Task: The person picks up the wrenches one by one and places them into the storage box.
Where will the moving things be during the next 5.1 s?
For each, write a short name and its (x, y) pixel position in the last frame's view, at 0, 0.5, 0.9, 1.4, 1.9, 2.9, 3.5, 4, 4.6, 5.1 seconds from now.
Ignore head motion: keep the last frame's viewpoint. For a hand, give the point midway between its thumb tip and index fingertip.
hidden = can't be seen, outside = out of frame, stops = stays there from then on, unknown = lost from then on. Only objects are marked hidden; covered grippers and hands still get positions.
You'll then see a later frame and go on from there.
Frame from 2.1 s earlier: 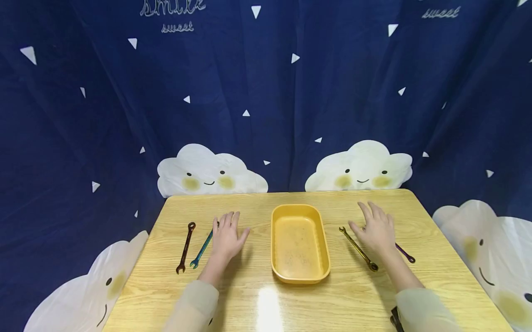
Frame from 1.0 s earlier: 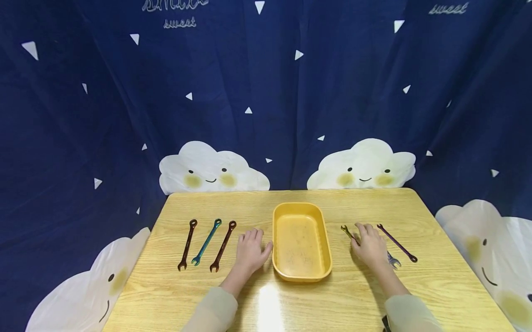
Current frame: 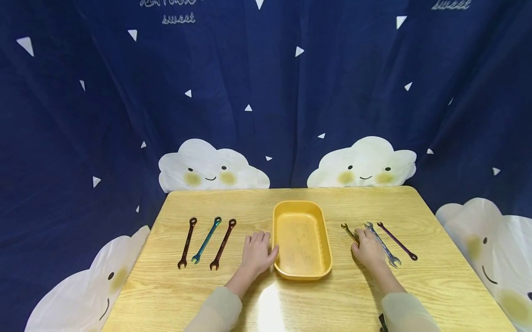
gold combination wrench: (361, 245) (361, 245) (361, 245) (360, 245) (359, 245) (359, 245) (360, 242) (354, 239) (346, 237) (339, 234)
right hand: (357, 236) (356, 239) (357, 239) (357, 239) (356, 241) (358, 241) (357, 236) (351, 233) (344, 230) (337, 228)

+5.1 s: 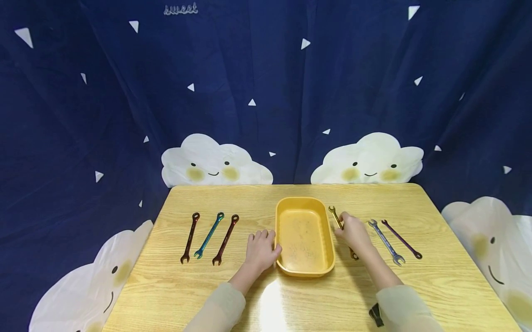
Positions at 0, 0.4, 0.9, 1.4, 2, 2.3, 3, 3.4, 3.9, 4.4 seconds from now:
gold combination wrench: (343, 232) (338, 231) (331, 230) (325, 230) (317, 229) (312, 231) (301, 234) (296, 236) (291, 237) (288, 238)
right hand: (340, 225) (337, 225) (328, 225) (323, 224) (315, 224) (311, 225) (299, 229) (295, 230) (292, 231) (289, 232)

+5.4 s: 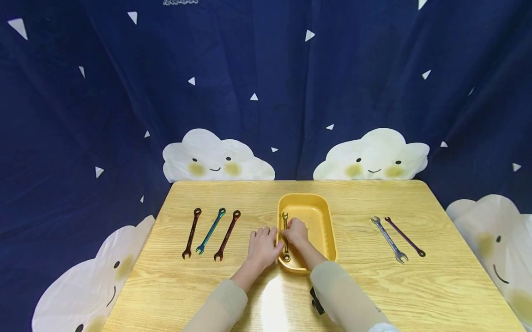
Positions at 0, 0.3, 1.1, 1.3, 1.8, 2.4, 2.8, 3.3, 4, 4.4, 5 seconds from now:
right hand: (287, 230) (287, 230) (289, 231) (289, 231) (290, 227) (297, 222) (301, 222) (307, 220) (321, 216) (335, 214) (349, 218)

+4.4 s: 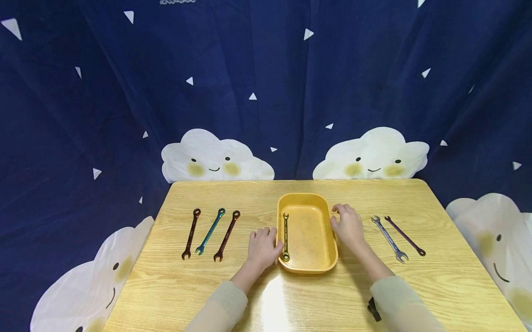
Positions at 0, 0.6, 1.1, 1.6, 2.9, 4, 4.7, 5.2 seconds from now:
right hand: (335, 214) (349, 218) (357, 220) (368, 224) (382, 230) (386, 231) (386, 234) (386, 235)

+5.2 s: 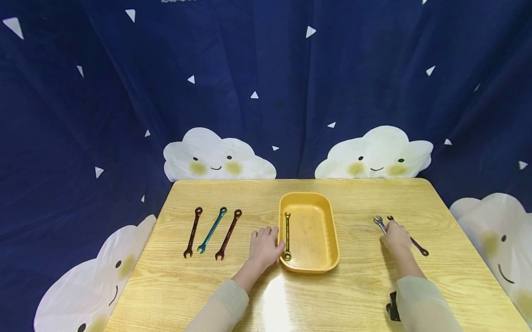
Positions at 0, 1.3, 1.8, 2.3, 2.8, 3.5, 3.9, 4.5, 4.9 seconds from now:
silver open-end wrench: (391, 237) (388, 233) (383, 230) (375, 225) (367, 223) (358, 221) (351, 220) (339, 219) (330, 219)
right hand: (388, 235) (382, 229) (378, 225) (371, 220) (363, 219) (353, 215) (347, 214) (336, 213) (328, 213)

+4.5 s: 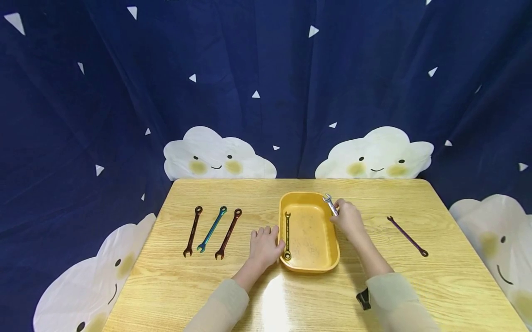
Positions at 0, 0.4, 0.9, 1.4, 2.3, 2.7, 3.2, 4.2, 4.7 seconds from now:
silver open-end wrench: (339, 219) (331, 219) (322, 220) (316, 223) (311, 227) (308, 229) (306, 233) (300, 237) (298, 237)
right hand: (336, 213) (329, 213) (320, 214) (314, 216) (310, 222) (307, 225) (305, 228) (300, 234) (297, 234)

